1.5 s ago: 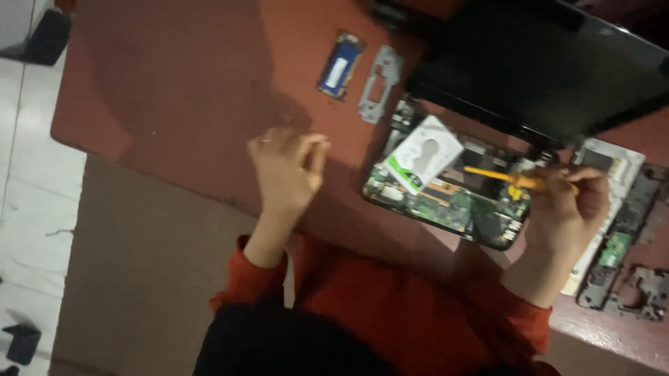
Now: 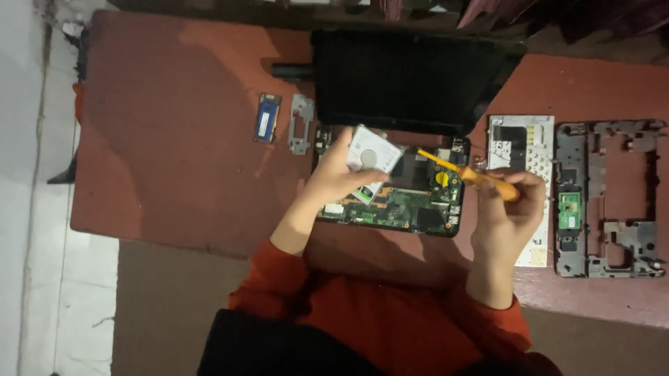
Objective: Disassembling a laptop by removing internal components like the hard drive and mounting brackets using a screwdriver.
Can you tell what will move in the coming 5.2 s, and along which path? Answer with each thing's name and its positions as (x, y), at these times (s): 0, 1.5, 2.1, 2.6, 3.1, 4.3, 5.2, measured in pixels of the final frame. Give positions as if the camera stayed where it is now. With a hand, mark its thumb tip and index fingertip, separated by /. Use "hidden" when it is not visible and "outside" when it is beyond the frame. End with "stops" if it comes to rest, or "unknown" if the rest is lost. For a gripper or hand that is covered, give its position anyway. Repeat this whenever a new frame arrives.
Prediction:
white-labelled hard drive in metal caddy: (370, 163) (356, 165) (351, 163) stops
yellow screwdriver with red cap: (467, 174) (446, 173) (443, 161) (443, 158) stops
left hand: (394, 180)/(371, 139) (369, 171)/(363, 132) (367, 168)/(358, 136) (375, 166)/(357, 143) stops
right hand: (487, 176)/(510, 182) (476, 171)/(505, 152) (492, 169)/(479, 147) (478, 158)/(485, 131) (488, 153)/(473, 136) (470, 152)/(482, 122) (487, 147)/(482, 127)

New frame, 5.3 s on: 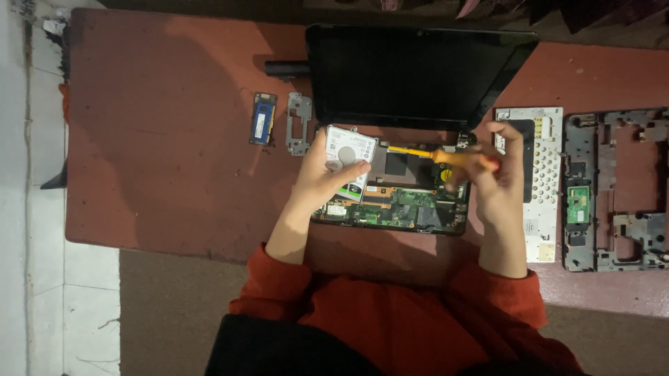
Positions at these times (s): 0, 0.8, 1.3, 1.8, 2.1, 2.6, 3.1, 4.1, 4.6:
white-labelled hard drive in metal caddy: (348, 163) (347, 161) (352, 160) (346, 165) (346, 165) (346, 165) (346, 165) (354, 179) (367, 194)
yellow screwdriver with red cap: (440, 157) (446, 157) (457, 156) (435, 164) (432, 162) (408, 162) (426, 161) (467, 190) (470, 193)
left hand: (374, 169)/(354, 144) (373, 165)/(353, 142) (365, 159)/(337, 135) (377, 158)/(374, 146) (323, 174)/(323, 168) (237, 190)/(233, 186) (239, 191)/(224, 177) (365, 198)/(334, 178) (358, 198)/(355, 200)
right hand: (471, 157)/(490, 123) (461, 160)/(492, 137) (478, 158)/(505, 137) (451, 164)/(474, 141) (450, 165)/(467, 149) (429, 166)/(434, 152) (447, 165)/(454, 154) (490, 197)/(504, 188) (492, 199)/(510, 189)

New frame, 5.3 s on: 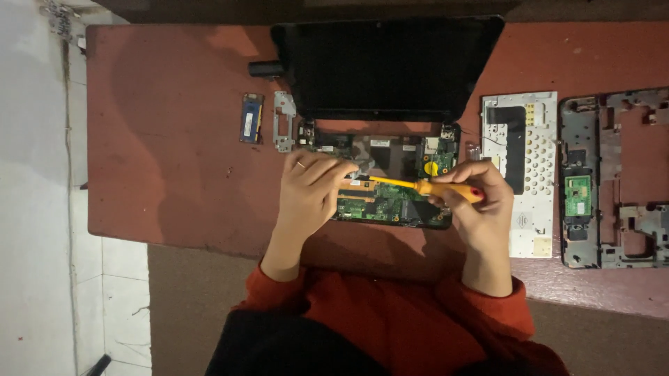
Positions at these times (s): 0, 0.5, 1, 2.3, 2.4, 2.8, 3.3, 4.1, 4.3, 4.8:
yellow screwdriver with red cap: (424, 187) (423, 188) (425, 188) (429, 141) stops
left hand: (344, 170)/(356, 168) (343, 171)/(358, 166) (344, 170)/(361, 167) (356, 156)/(360, 140) (356, 153)/(359, 138) (355, 154)/(360, 142) (356, 150)/(360, 137) stops
right hand: (444, 186)/(459, 179) (444, 189)/(460, 183) (446, 190)/(462, 185) (445, 149)/(455, 124) (457, 134)/(453, 129) (459, 133)/(462, 109) (467, 134)/(443, 117) (460, 134)/(449, 108) (456, 143)/(459, 108) (455, 139)/(458, 103)

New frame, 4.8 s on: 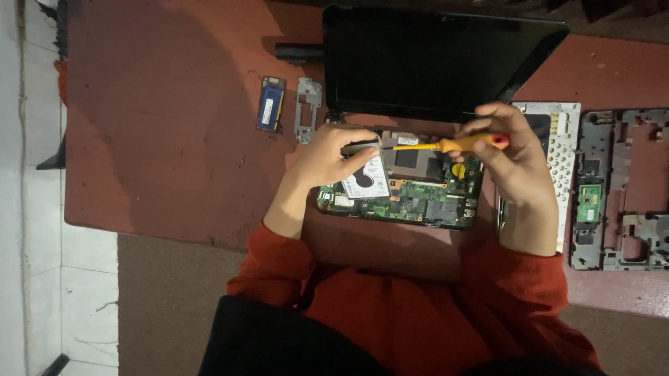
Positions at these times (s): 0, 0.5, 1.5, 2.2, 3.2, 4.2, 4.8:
yellow screwdriver with red cap: (446, 145) (443, 149) (445, 144) (457, 141) (474, 167) (633, 210) (490, 213)
left hand: (374, 153)/(378, 135) (375, 152)/(377, 133) (375, 147)/(378, 134) (359, 138)/(356, 122) (223, 188)/(221, 184) (244, 173)/(228, 167) (301, 181)/(282, 166)
right hand: (474, 146)/(479, 110) (479, 132)/(470, 114) (460, 142)/(472, 131) (483, 137)/(493, 127) (494, 168)/(503, 162) outside/(661, 210) (493, 179)/(505, 171)

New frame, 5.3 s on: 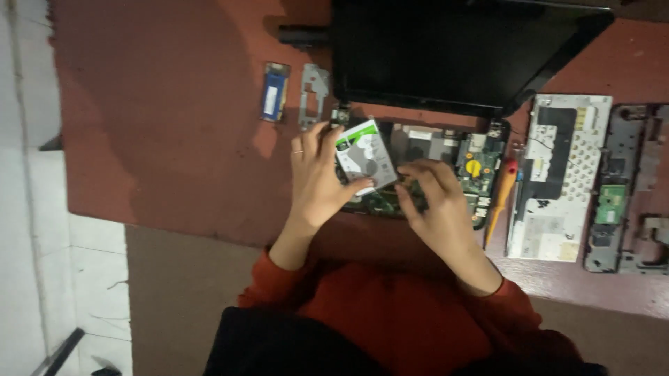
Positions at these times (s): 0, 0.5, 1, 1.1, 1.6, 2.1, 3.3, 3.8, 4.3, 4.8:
white-labelled hard drive in metal caddy: (365, 158) (384, 179) (370, 197) (360, 200) (270, 189) (267, 184) (242, 181) stops
left hand: (369, 187)/(341, 130) (385, 179)/(371, 146) (368, 187)/(347, 192) (356, 189)/(336, 193) (273, 181)/(268, 186) (292, 181)/(267, 161) (241, 166)/(239, 149) (225, 153)/(225, 156) (244, 196)/(239, 185) (233, 178)/(223, 159)
right hand: (400, 185)/(402, 168) (387, 182)/(404, 139) (386, 192)/(390, 189) (378, 196)/(380, 195) (333, 178)/(325, 160) (335, 175)/(328, 166) (351, 177)/(345, 159) (352, 174)/(348, 158) (354, 173)/(351, 158) (358, 176)/(356, 160)

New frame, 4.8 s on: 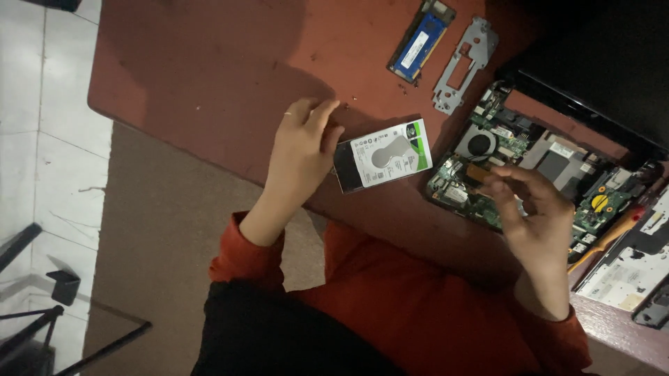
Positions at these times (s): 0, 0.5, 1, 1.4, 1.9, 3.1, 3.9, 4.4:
left hand: (335, 131)/(336, 104) (345, 112)/(350, 97) (338, 116)/(349, 99) (338, 128)/(346, 130) (345, 152)/(349, 146) (334, 115)/(334, 114) (359, 126)/(361, 124) (346, 138)/(339, 140)
right hand: (493, 185)/(499, 167) (493, 186)/(500, 166) (497, 184)/(506, 167) (498, 182)/(506, 165) (501, 182)/(506, 165) (507, 196)/(513, 179) (512, 189)/(518, 174) (516, 189)/(522, 172)

